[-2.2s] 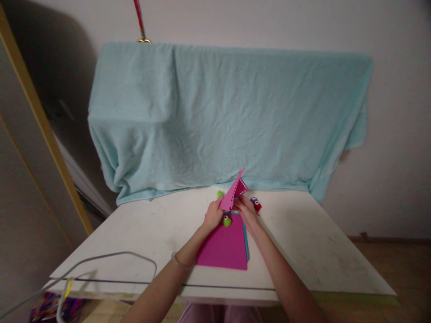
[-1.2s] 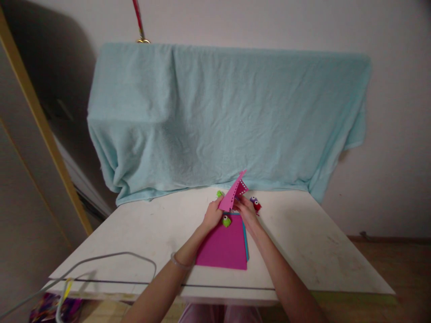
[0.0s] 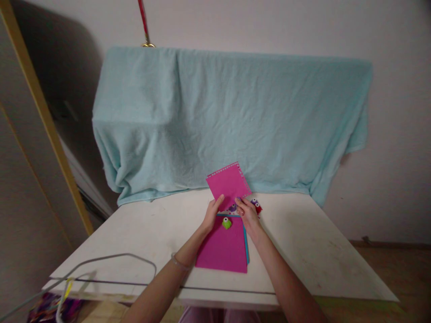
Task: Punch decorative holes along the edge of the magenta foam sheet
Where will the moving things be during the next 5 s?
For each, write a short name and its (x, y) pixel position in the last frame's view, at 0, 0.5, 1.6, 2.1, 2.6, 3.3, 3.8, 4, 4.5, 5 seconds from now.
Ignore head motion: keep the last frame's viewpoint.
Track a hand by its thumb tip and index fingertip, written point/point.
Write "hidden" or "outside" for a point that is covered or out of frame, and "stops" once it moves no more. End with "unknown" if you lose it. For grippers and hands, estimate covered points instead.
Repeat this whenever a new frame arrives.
magenta foam sheet with punched edges: (228, 184) (234, 189) (231, 185) (224, 187) (222, 185) (212, 185) (213, 186) (214, 187) (216, 185) (218, 183)
right hand: (236, 199)/(238, 203) (236, 200)/(237, 203) (235, 200)/(238, 203) (232, 205)/(235, 207) (229, 202)/(230, 204) (240, 195)/(234, 199) (244, 193)/(234, 200) stops

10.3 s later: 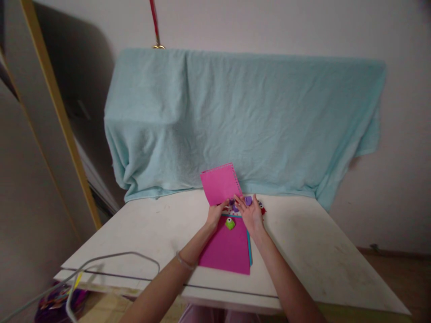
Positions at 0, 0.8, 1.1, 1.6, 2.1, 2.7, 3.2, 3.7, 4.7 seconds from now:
purple owl-shaped craft punch: (249, 201) (251, 198) (252, 196) (254, 194) (241, 198) stops
right hand: (253, 195)/(248, 197) (255, 194)/(252, 195) (255, 194)/(254, 192) (252, 195)/(254, 189) (240, 200)/(243, 193) (239, 201)/(241, 193) (238, 201)/(241, 194) (238, 202)/(239, 195) (237, 202)/(238, 198)

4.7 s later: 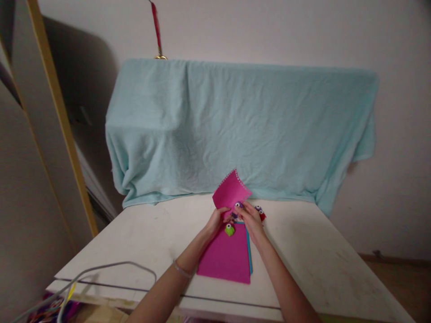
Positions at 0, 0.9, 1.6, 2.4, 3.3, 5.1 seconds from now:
right hand: (237, 207)/(238, 204) (234, 208)/(236, 205) (235, 208)/(236, 206) (235, 208)/(237, 207) (234, 209)/(235, 210) (245, 200)/(239, 205)

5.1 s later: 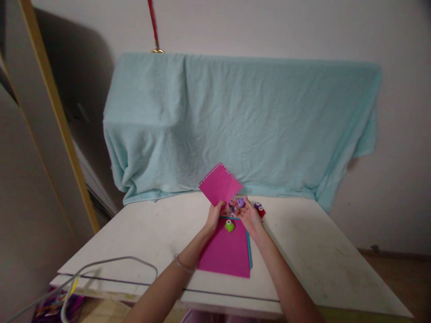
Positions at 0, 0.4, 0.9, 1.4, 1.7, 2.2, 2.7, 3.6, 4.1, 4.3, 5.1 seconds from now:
magenta foam sheet with punched edges: (220, 185) (220, 185) (221, 185) (222, 185) (222, 186) (223, 186) (223, 186) (224, 186) (227, 187) (231, 187) (232, 187)
purple owl-shaped craft punch: (240, 203) (242, 207) (243, 208) (244, 214) (246, 218) (248, 219) (249, 217) (243, 210) (242, 214) stops
right hand: (244, 196)/(239, 202) (244, 198)/(238, 203) (241, 200)/(240, 202) (241, 200)/(240, 202) (243, 199)/(239, 203) (245, 199)/(239, 205) (248, 202)/(247, 204) (242, 202)/(241, 202) (236, 205)/(238, 209) stops

